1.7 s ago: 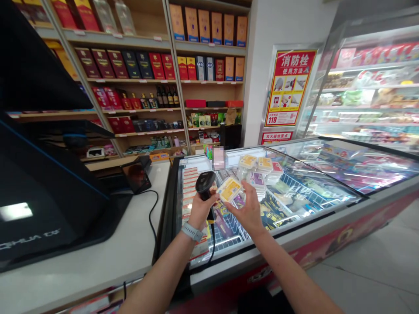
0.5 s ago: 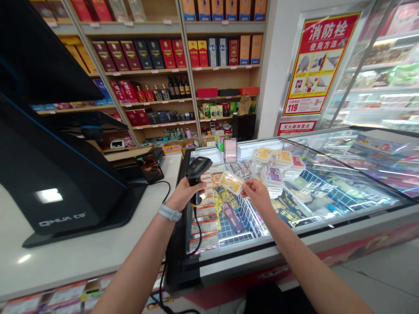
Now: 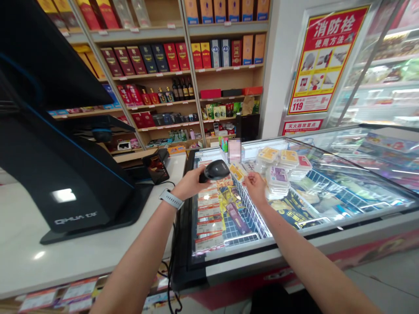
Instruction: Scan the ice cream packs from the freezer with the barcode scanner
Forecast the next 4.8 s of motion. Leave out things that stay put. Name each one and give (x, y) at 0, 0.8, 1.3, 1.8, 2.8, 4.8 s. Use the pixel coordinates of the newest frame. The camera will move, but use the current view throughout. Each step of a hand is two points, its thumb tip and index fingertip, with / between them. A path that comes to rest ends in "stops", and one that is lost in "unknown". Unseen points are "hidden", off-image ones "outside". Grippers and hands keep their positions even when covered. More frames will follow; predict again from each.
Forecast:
black barcode scanner: (213, 172) (224, 180) (224, 180) (224, 182) (219, 176) hidden
yellow-label ice cream pack: (238, 173) (241, 171) (243, 174) (248, 172) (252, 167) hidden
purple-label ice cream pack: (279, 174) (279, 174) (279, 174) (279, 174) (279, 174) outside
left hand: (211, 183)/(214, 171) (222, 190)/(224, 183) (222, 191)/(223, 185) (223, 191)/(223, 185) (219, 185)/(217, 180) unknown
right hand: (245, 176)/(247, 175) (250, 176)/(251, 173) (252, 173)/(252, 167) (258, 171)/(257, 169) (259, 170)/(261, 169) outside

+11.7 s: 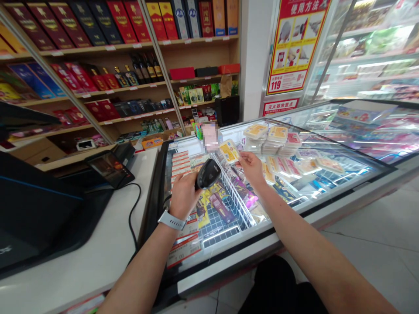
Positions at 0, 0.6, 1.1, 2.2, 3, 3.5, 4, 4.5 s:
black barcode scanner: (208, 174) (208, 174) (209, 174) (210, 174) (210, 176) stops
yellow-label ice cream pack: (229, 153) (229, 152) (229, 152) (229, 152) (211, 130) (122, 216) (119, 205) (119, 205)
left hand: (201, 185)/(201, 179) (201, 184)/(202, 177) (202, 186)/(202, 181) (203, 186)/(203, 180) (206, 188)/(204, 180) (211, 192)/(206, 185) (212, 190)/(206, 184) (208, 188)/(205, 184)
right hand: (238, 157)/(239, 155) (238, 156)/(239, 154) (238, 157)/(239, 155) (237, 157)/(239, 155) (214, 145)/(218, 142) (120, 220)/(119, 210) (102, 233)/(100, 232) (102, 238)/(107, 228)

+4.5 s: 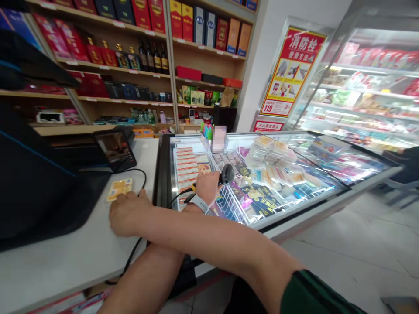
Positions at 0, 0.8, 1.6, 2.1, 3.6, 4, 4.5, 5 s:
black barcode scanner: (226, 174) hidden (233, 181) (234, 182) stops
yellow-label ice cream pack: (314, 179) (314, 179) (310, 179) (319, 189) (290, 200) (286, 207) (278, 202) (279, 202)
left hand: (222, 183)/(219, 179) (224, 185)/(225, 183) (228, 189)/(225, 185) (229, 189)/(226, 186) (229, 192)/(226, 186) stops
right hand: (112, 219)/(115, 210) (225, 189)/(221, 174) (312, 186)/(312, 175) (313, 189)/(316, 186) (299, 204)/(293, 186) (294, 221)/(289, 200) (283, 214)/(284, 197) (284, 214)/(288, 198)

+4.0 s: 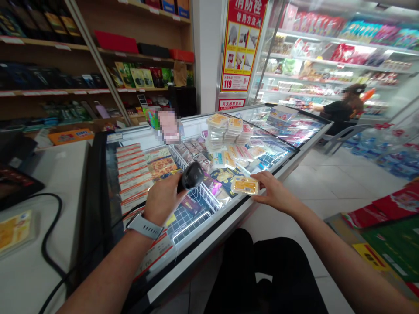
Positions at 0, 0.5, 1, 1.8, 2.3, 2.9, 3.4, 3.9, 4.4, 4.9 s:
black barcode scanner: (191, 177) (191, 177) (191, 176) (190, 177) (189, 175) (186, 172) (185, 173) (189, 157) (187, 164) (187, 163)
yellow-label ice cream pack: (245, 186) (238, 183) (239, 182) (236, 181) (237, 174) (203, 144) stops
left hand: (186, 187)/(182, 181) (186, 189)/(182, 183) (186, 188)/(183, 179) (186, 187)/(182, 180) (186, 186)/(181, 180) (184, 183)/(180, 177) (176, 184)/(179, 178) (180, 170)/(180, 165) (181, 174)/(180, 171) (180, 173)/(179, 170)
right hand: (254, 197)/(248, 177) (244, 194)/(243, 176) (245, 193)/(247, 176) (247, 182)/(244, 174) (243, 176)/(244, 174) (212, 150)/(214, 149) stops

